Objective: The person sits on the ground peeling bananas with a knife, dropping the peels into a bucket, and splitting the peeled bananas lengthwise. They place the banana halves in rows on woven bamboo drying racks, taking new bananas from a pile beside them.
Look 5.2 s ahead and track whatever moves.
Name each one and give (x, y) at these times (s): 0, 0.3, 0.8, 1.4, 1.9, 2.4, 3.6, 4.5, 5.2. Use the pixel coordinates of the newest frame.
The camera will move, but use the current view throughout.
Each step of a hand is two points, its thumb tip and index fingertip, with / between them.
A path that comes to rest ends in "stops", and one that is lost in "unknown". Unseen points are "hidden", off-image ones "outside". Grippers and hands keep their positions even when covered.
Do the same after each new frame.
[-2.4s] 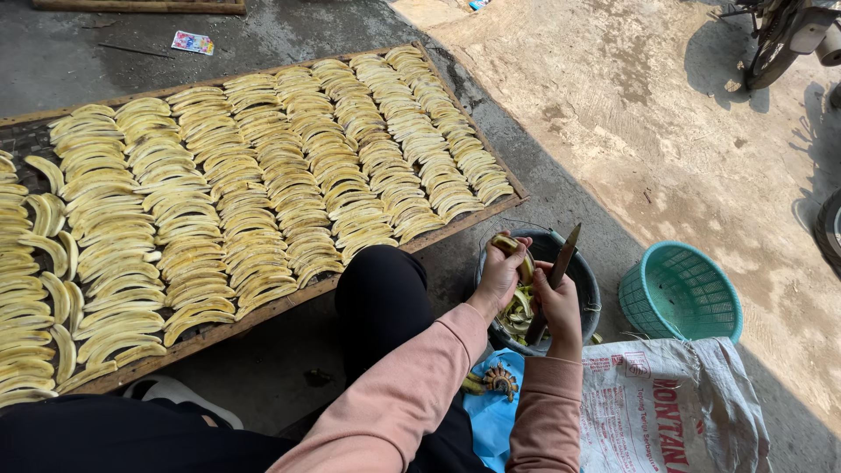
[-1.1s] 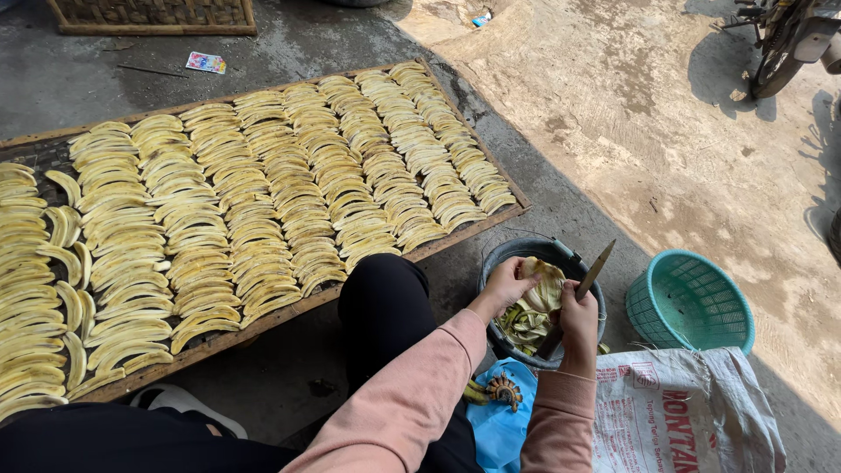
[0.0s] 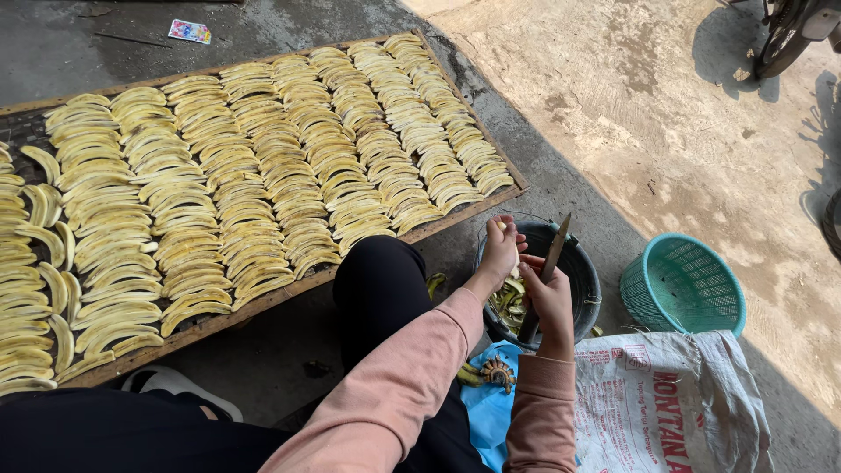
kitchen knife: (548, 269) (556, 269) (561, 273) hidden hidden hidden (449, 203) (446, 179) (267, 103)
small banana: (506, 236) (490, 244) (496, 144) (473, 192) (478, 199) (456, 180) (436, 176) (440, 182) (162, 193)
left hand: (516, 213)/(516, 210) (475, 205)/(477, 199) (483, 96)/(491, 67) (460, 155)/(471, 150) (469, 162)/(480, 159) (435, 152)/(453, 152) (419, 143)/(435, 141) (429, 152)/(442, 153) (182, 166)/(190, 169)
right hand: (521, 265)/(520, 257) (535, 274)/(549, 253) (540, 263)/(554, 249) (391, 270)/(393, 265) (380, 265)/(388, 264) (412, 261)/(420, 266) (460, 225)/(457, 193) (450, 198)/(446, 179) (276, 124)/(281, 70)

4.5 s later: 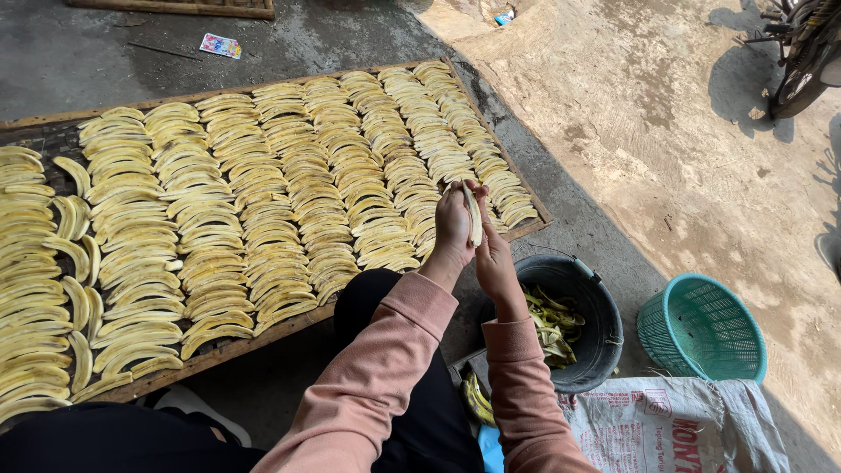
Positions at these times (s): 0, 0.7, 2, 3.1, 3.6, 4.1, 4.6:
kitchen knife: (474, 210) (308, 131) (355, 241) (347, 248) (347, 246) (427, 174) (610, 340)
small banana: (473, 217) (197, 214) (73, 185) (97, 192) (86, 193) (49, 177) (49, 177)
left hand: (459, 183)/(472, 185) (213, 184)/(221, 187) (91, 188)/(84, 169) (88, 164)/(87, 164) (76, 182)/(73, 175) (308, 112)/(304, 85) (530, 247)/(536, 242)
right hand: (478, 230)/(474, 210) (316, 152)/(326, 101) (362, 244)/(364, 235) (354, 250)/(353, 237) (353, 249)/(352, 234) (422, 174)/(402, 147) (611, 325)/(586, 305)

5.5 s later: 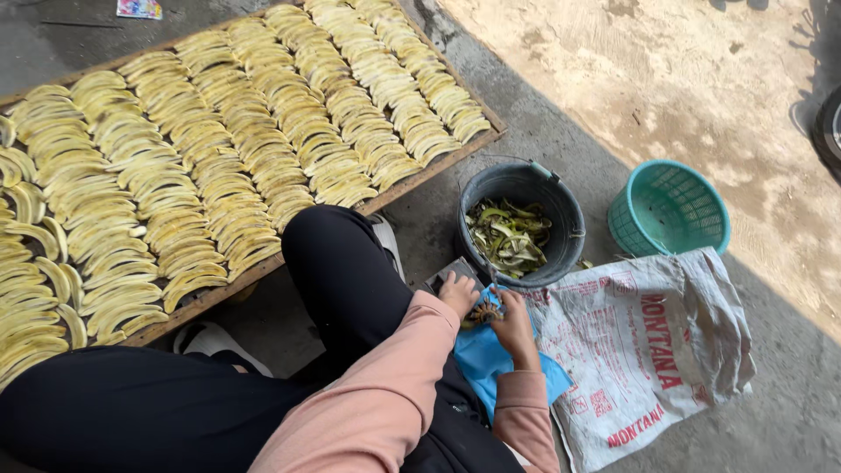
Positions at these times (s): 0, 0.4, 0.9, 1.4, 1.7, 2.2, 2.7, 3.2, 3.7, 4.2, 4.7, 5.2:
kitchen knife: (495, 286) (494, 287) (530, 221) (507, 257) (485, 275) (499, 269) (480, 186) (568, 140) (518, 190) (526, 188) (559, 190) (529, 189)
small banana: (469, 315) (474, 301) (490, 238) (466, 229) (456, 195) (443, 163) (456, 181) (504, 211) (492, 179) (500, 193) (477, 189) (486, 189)
left hand: (475, 300)/(479, 294) (469, 321)/(476, 299) (512, 251)/(503, 241) (487, 194)/(489, 216) (458, 162)/(460, 171) (453, 151)/(458, 154) (483, 182)/(487, 183) (508, 197)/(525, 207) (490, 178)/(509, 179) (486, 177)/(493, 182) (464, 156)/(480, 157) (476, 159)/(498, 160)
right hand: (490, 313)/(494, 284) (488, 298)/(494, 285) (530, 232)/(538, 219) (483, 247)/(486, 241) (482, 294)/(496, 277) (486, 273)/(500, 252) (484, 200)/(498, 179) (571, 147)/(570, 154) (498, 194)/(500, 189) (514, 188)/(514, 196) (548, 197)/(559, 181) (503, 185)/(504, 185)

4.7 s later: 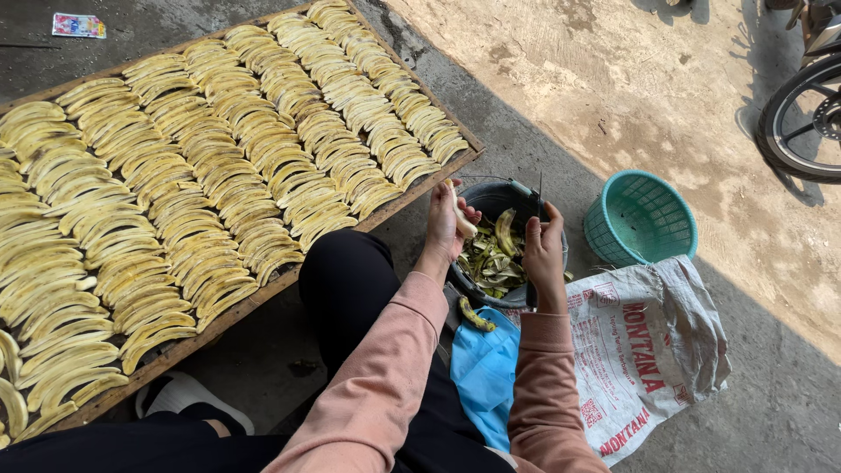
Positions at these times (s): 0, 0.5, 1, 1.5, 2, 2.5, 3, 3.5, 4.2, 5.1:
kitchen knife: (540, 210) (510, 210) (530, 239) (453, 240) (445, 227) (449, 212) (283, 151) (220, 165) (326, 161) (206, 171)
small banana: (460, 215) (471, 216) (445, 207) (439, 213) (438, 212) (444, 221) (313, 171) (164, 196) (34, 252) (181, 222)
left hand: (443, 179)/(459, 178) (456, 182)/(479, 183) (420, 176)/(439, 170) (397, 181)/(418, 179) (397, 178)/(420, 175) (416, 174)/(438, 187) (283, 137)/(288, 129) (108, 151)/(168, 144) outside (205, 214)/(192, 201)
right hand: (530, 217)/(539, 200) (484, 207)/(484, 206) (507, 234)/(527, 237) (455, 254)/(457, 220) (454, 246)/(452, 214) (455, 234)/(455, 195) (322, 176)/(298, 117) (193, 180)/(158, 111) (317, 181)/(324, 156) (193, 204)/(198, 202)

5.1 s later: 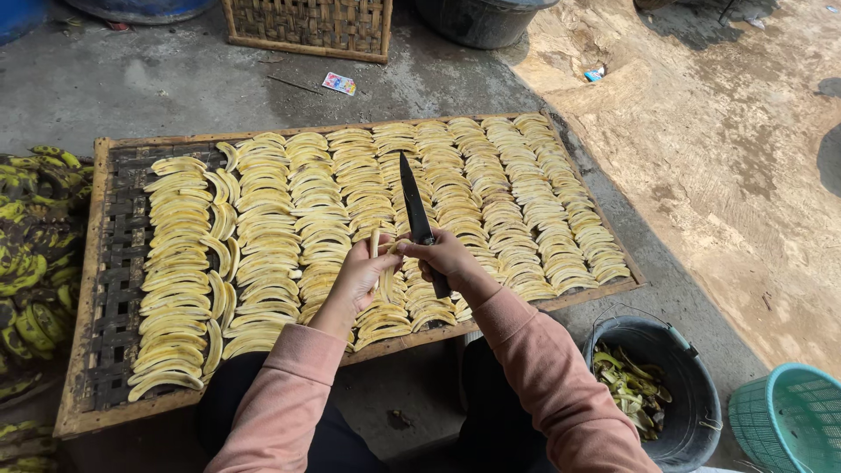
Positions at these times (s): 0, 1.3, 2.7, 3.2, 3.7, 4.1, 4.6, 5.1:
kitchen knife: (420, 226) (435, 220) (465, 219) (459, 231) (460, 229) (457, 230) (459, 232) (486, 217)
small banana: (380, 256) (353, 267) (201, 166) (227, 175) (199, 164) (217, 177) (226, 178) (219, 165)
left hand: (396, 256)/(389, 241) (353, 238)/(350, 238) (212, 163)/(198, 171) (214, 167)/(207, 167) (199, 156)/(184, 159) (208, 170)/(200, 170) (206, 165)/(200, 164) (270, 160)/(258, 149)
right hand: (401, 248)/(402, 246) (410, 222)/(414, 222) (452, 239)/(449, 237) (450, 250)/(445, 248) (451, 247)/(446, 246) (449, 246)/(442, 246) (450, 249)/(444, 249) (474, 227)/(468, 225)

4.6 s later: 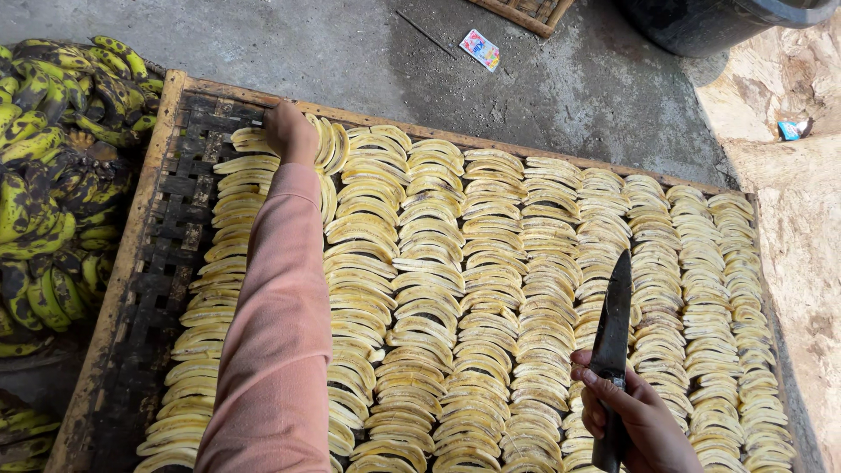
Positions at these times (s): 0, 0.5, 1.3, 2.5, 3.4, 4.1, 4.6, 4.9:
kitchen knife: (611, 355) (690, 393) outside outside outside outside outside outside
left hand: (299, 113)/(292, 109) (383, 143)/(375, 127) outside outside outside outside outside outside
right hand: (592, 377)/(576, 361) (668, 404)/(649, 381) outside outside outside outside outside outside

